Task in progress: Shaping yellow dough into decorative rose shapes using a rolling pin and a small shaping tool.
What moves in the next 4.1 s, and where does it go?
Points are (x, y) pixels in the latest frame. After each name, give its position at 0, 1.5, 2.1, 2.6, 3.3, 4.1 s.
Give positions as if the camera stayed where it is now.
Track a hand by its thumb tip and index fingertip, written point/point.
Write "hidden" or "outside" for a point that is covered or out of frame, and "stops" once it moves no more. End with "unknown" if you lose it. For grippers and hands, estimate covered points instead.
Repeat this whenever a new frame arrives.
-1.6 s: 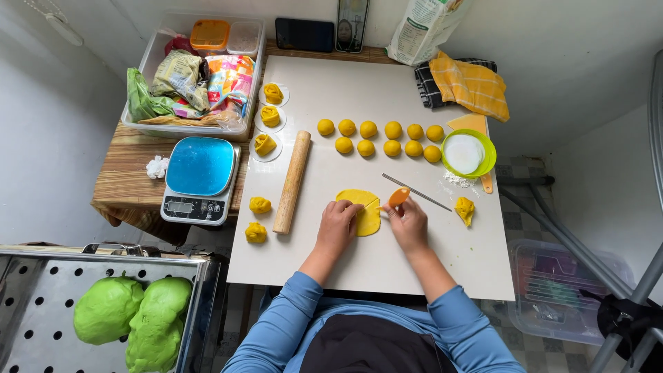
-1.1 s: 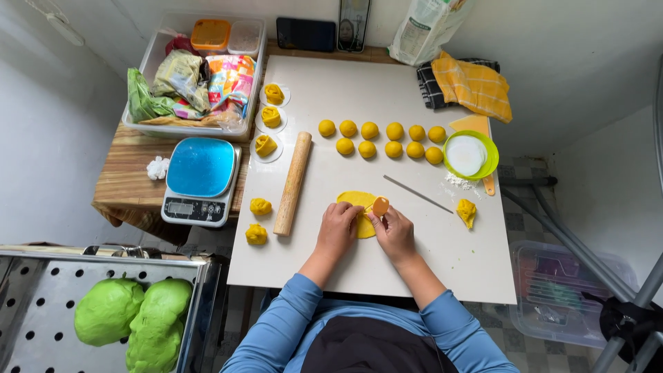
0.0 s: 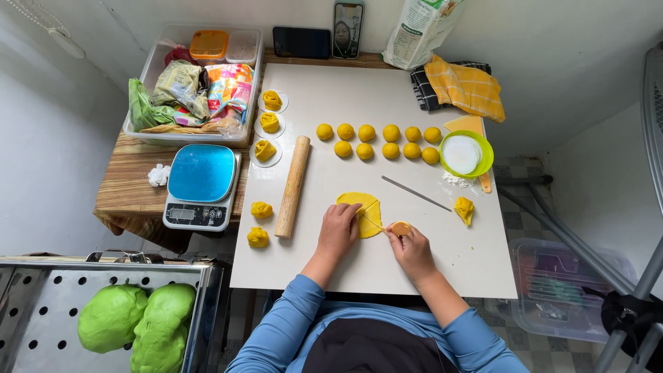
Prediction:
orange plastic dough scraper: (399, 229) (352, 214) (355, 219) (333, 230) (347, 208) (338, 205)
left hand: (354, 217)/(360, 208) (349, 224)/(349, 226) (348, 226)/(349, 227) (331, 239)/(331, 242) (342, 209)/(348, 208) (331, 206)/(335, 206)
right hand: (388, 232)/(390, 230) (390, 192)/(393, 187) (386, 197)/(385, 193) stops

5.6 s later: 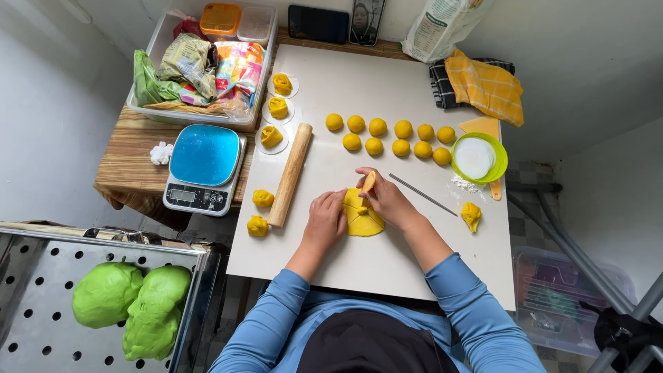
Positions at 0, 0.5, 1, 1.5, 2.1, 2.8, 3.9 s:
orange plastic dough scraper: (368, 185) (365, 188) (369, 165) (401, 192) (410, 198) stops
left hand: (342, 211)/(345, 190) (342, 211)/(346, 191) (343, 210)/(347, 191) (351, 194)/(351, 188) (354, 193)/(349, 187) (353, 198)/(350, 193) (353, 200)/(345, 195)
right hand: (360, 193)/(359, 171) (359, 196)/(358, 184) (360, 171)/(363, 154) (396, 199)/(402, 180) (357, 188)/(359, 190) (354, 191)/(357, 194) (353, 193)/(357, 195)

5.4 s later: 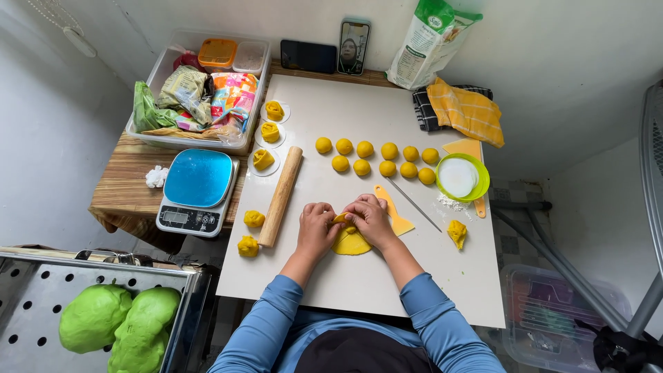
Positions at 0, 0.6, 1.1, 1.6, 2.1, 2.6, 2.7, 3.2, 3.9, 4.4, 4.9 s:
left hand: (340, 223)/(337, 222) (336, 225)/(336, 223) (343, 241)/(343, 238) (371, 254)/(347, 232) (375, 272)/(349, 238) (348, 241)/(340, 229) (349, 238)/(343, 223) (349, 238)/(349, 224) (349, 237)/(352, 225) (349, 238)/(350, 223) (353, 240)/(347, 222)
right hand: (342, 216)/(344, 214) (343, 217)/(343, 215) (343, 219)/(345, 218) (342, 219)/(344, 216) (348, 219)/(345, 222) (346, 215)/(354, 218) (348, 216)/(355, 219) (357, 219)/(360, 219) (359, 223)/(362, 222) (364, 214)/(364, 210) (365, 209)/(362, 209)

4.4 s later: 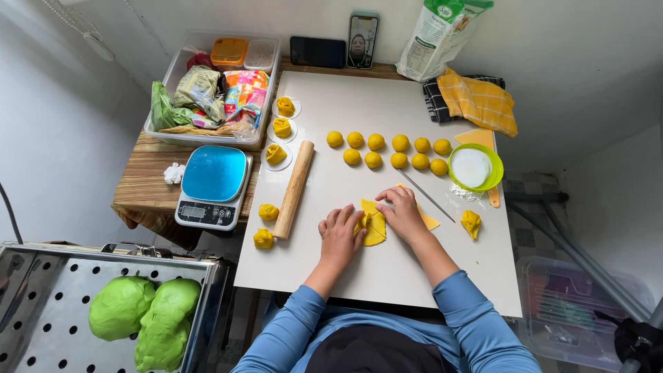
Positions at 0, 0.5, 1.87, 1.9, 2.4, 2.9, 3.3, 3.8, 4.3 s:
left hand: (362, 229)/(363, 215) (366, 231)/(360, 213) (363, 229)/(365, 213) (363, 230)/(364, 213) (366, 234)/(357, 220) (366, 238)/(357, 224) (374, 250)/(360, 229) (375, 249)/(363, 230) (364, 204)/(372, 199)
right hand: (377, 205)/(377, 201) (378, 200)/(374, 200) (371, 209)/(373, 207) (371, 209)/(373, 207) (377, 203)/(376, 204) (384, 202)/(385, 203) (386, 203)/(387, 203) (385, 211)/(384, 210) (380, 210)/(382, 214)

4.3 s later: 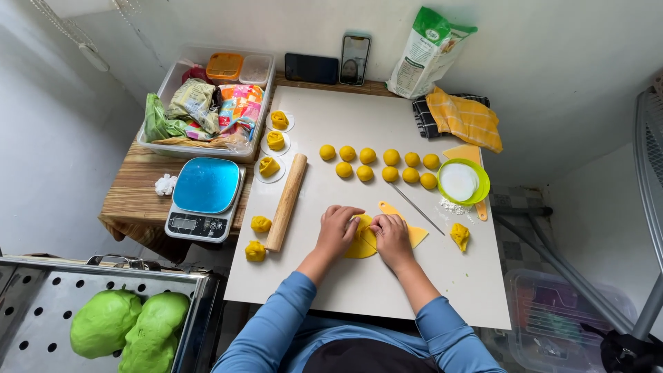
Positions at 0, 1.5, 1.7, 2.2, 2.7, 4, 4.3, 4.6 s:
left hand: (356, 218)/(363, 214) (372, 226)/(370, 225) (372, 224)/(369, 225) (365, 218)/(363, 219) (355, 220)/(355, 221) (351, 226)/(351, 228) stops

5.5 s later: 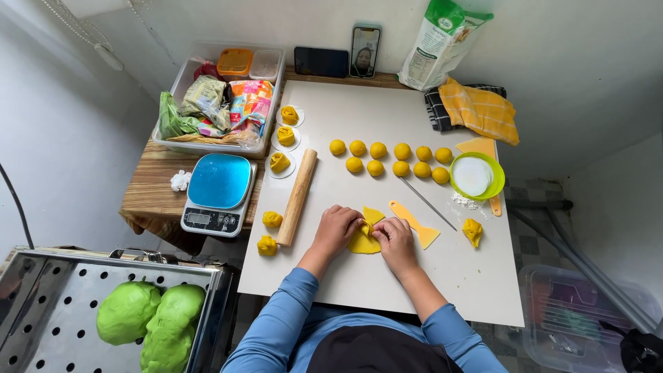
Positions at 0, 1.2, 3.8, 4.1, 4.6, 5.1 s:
right hand: (372, 230)/(375, 231) (377, 226)/(376, 226) (384, 223)/(380, 221) (384, 221)/(381, 219) (383, 225)/(380, 224) (385, 228)/(383, 225)

